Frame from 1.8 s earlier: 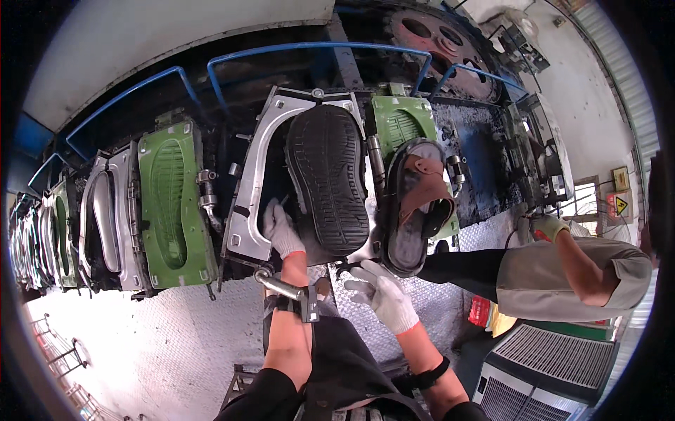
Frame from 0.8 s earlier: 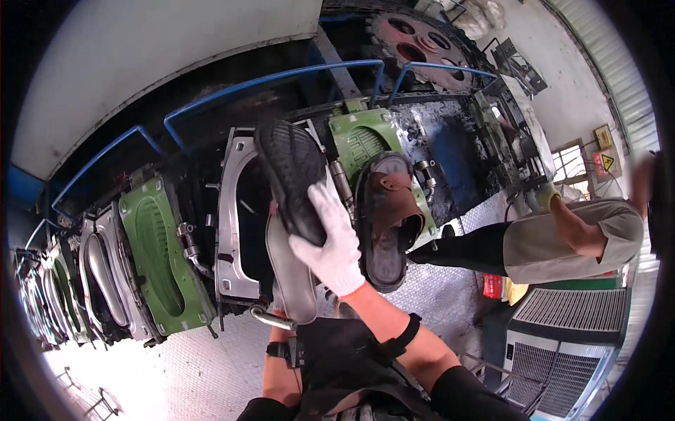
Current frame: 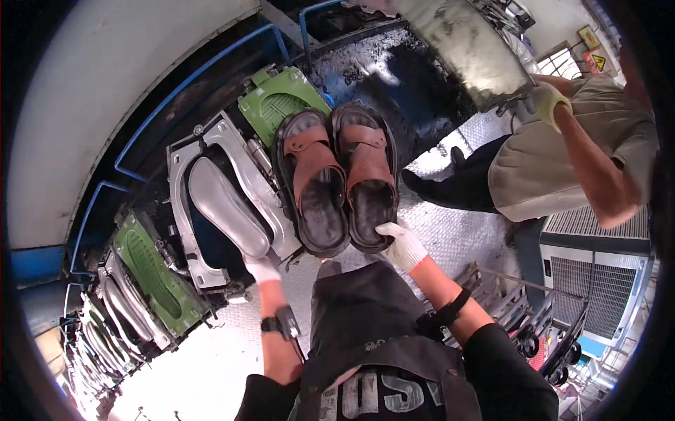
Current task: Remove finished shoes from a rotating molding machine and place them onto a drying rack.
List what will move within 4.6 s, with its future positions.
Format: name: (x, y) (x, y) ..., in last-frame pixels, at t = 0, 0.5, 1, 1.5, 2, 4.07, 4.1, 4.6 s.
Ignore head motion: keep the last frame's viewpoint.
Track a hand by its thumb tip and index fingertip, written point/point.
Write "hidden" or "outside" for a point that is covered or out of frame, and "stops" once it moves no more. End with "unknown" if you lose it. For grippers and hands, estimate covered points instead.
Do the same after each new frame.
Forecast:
brown sandal with black sole: (367, 177) (349, 180) (469, 332) (427, 413) (453, 415) hidden hidden hidden
brown sandal with black sole: (312, 181) (309, 155) (490, 293) outside outside hidden hidden hidden
brown sandal with black sole: hidden hidden hidden hidden hidden (372, 79) (370, 78) (383, 58)
left hand: (254, 243)/(255, 234) (331, 183)/(309, 186) (452, 308)/(455, 305) outside (447, 358)/(445, 357) (354, 129)/(357, 129) (354, 130)/(357, 130) (343, 140)/(345, 139)
right hand: (380, 228)/(375, 208) (356, 243)/(354, 224) (405, 309)/(412, 298) (362, 374)/(360, 371) (419, 341)/(418, 333) (389, 133)/(376, 99) (387, 127)/(374, 94) (447, 50)/(422, 49)

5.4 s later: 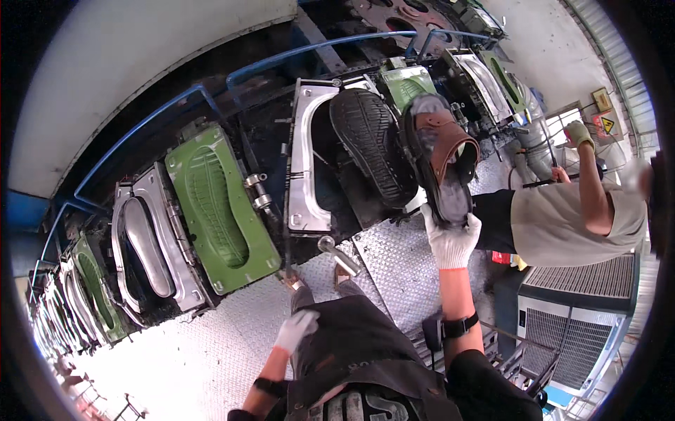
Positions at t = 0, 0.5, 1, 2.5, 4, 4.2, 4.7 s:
brown sandal with black sole: (441, 158) (445, 161) (445, 161) (469, 176) (520, 316) (545, 296) (556, 287)
brown sandal with black sole: (372, 145) (372, 145) (361, 141) (437, 147) (528, 290) (552, 267) (569, 264)
wheeled metal rack of sandals: (496, 358) (496, 358) (496, 358) (496, 358) (504, 371) (502, 366) (491, 361)
left hand: (311, 321)/(314, 316) (351, 187)/(354, 176) (340, 220)/(344, 214) (448, 175)/(436, 181) (525, 291)/(528, 282) (549, 271)/(550, 264) (564, 284)/(564, 279)
right hand: (471, 215)/(451, 191) (426, 231)/(419, 218) (364, 206)/(366, 162) (466, 233)/(450, 215) outside outside outside

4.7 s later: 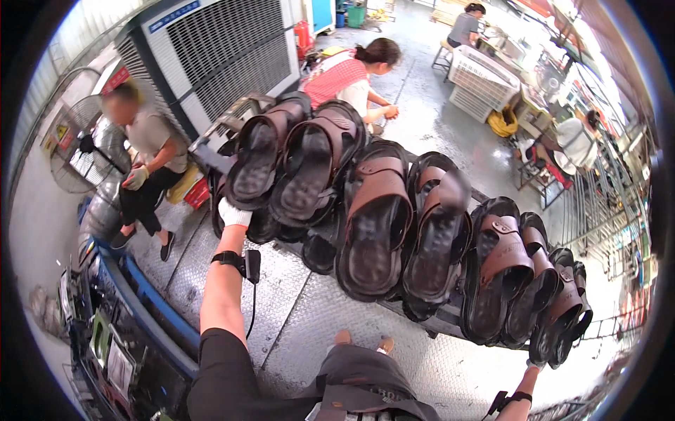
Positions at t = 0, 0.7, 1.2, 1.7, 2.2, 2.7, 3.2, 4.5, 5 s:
wheeled metal rack of sandals: (395, 253) (468, 261) (464, 257) (502, 262) (538, 294) (531, 316) (541, 372) (548, 381) (570, 352)
left hand: (248, 195)/(241, 197) (223, 187)/(218, 185) (197, 209)/(197, 201) (164, 192)/(174, 175) (227, 211)/(240, 210) (334, 257)/(346, 260) (403, 352)/(416, 350) (518, 360)/(527, 350) (546, 358)/(553, 345)
right hand: (546, 335)/(545, 335) (541, 342)/(540, 341) (548, 341)/(547, 341) (546, 346)/(544, 342) (538, 351)/(538, 336) (527, 347)/(527, 340) (438, 375)/(453, 366) outside/(507, 416) (532, 413)/(534, 405)

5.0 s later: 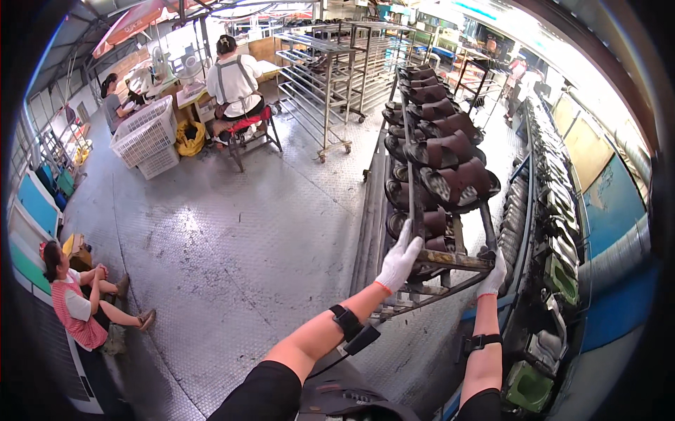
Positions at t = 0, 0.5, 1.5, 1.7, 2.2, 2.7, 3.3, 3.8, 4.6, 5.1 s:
wheeled metal rack of sandals: (432, 195) (434, 159) (430, 129) (426, 126) (415, 117) (416, 109) (412, 114) (415, 128) (423, 152) (423, 152)
empty wheeled metal rack: (316, 93) (316, 93) (316, 93) (316, 93) (316, 93) (320, 82) (321, 88) (313, 100) (310, 134) (306, 156)
left hand: (419, 241)/(406, 220) (440, 197)/(435, 195) (410, 181)/(409, 191) (377, 166)/(378, 174) (341, 77)/(340, 73) (335, 68)/(331, 65) (332, 80)/(327, 76) (317, 107)/(315, 97) (315, 163)/(313, 148) (295, 200)/(286, 188)
right hand: (501, 251)/(489, 247) (505, 209)/(497, 207) (468, 193)/(466, 191) (458, 205)/(469, 201) (454, 175)/(456, 181) (432, 145)/(436, 151) (439, 167)/(446, 172) (473, 211)/(471, 207) (367, 150)/(370, 145) (329, 178)/(335, 183)

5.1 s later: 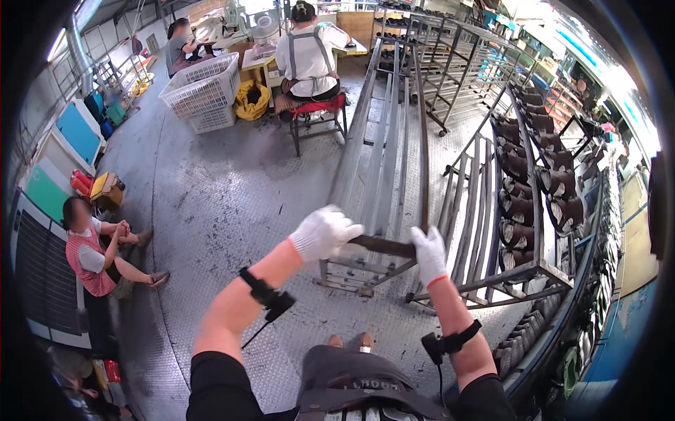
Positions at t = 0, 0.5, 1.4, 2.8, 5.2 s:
wheeled metal rack of sandals: (512, 205) (512, 205) (512, 205) (531, 185) (440, 61)
empty wheeled metal rack: (385, 174) (311, 210) (270, 271) hidden hidden
left hand: (360, 253)/(353, 233) (194, 292)/(183, 301) (209, 361)/(204, 353) (528, 167)/(529, 172) (439, 90)/(434, 94)
right hand: (412, 227)/(415, 233) (394, 307)/(386, 298) (536, 308)/(531, 305) (551, 305)/(559, 308) (467, 96)/(479, 103)

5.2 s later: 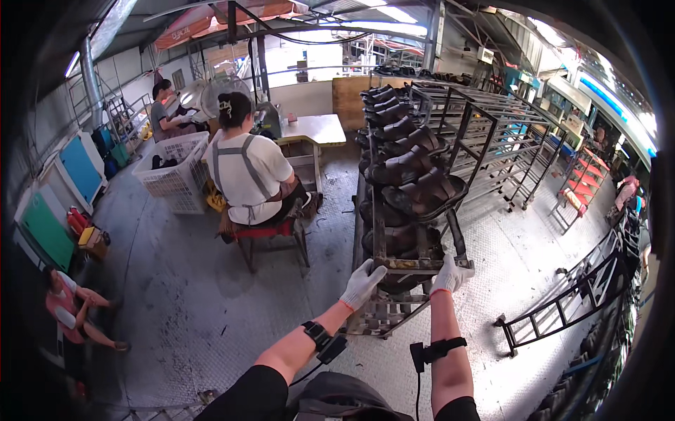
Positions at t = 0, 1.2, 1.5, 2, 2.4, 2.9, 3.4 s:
wheeled metal rack of sandals: (406, 200) (374, 159) (378, 160) (382, 150) (383, 157) (379, 174) (376, 177)
left hand: (385, 267)/(383, 266) (338, 258)/(340, 251) (326, 263)/(328, 258) (318, 260)/(317, 259) (338, 294)/(328, 294) (351, 407)/(352, 408) (342, 401)/(341, 401)
right hand: (448, 259)/(470, 265) (455, 194)/(454, 190) (415, 148)/(418, 127) (397, 145)/(399, 136) (435, 171)/(433, 166) (376, 243)/(369, 222) (365, 249)/(358, 228)

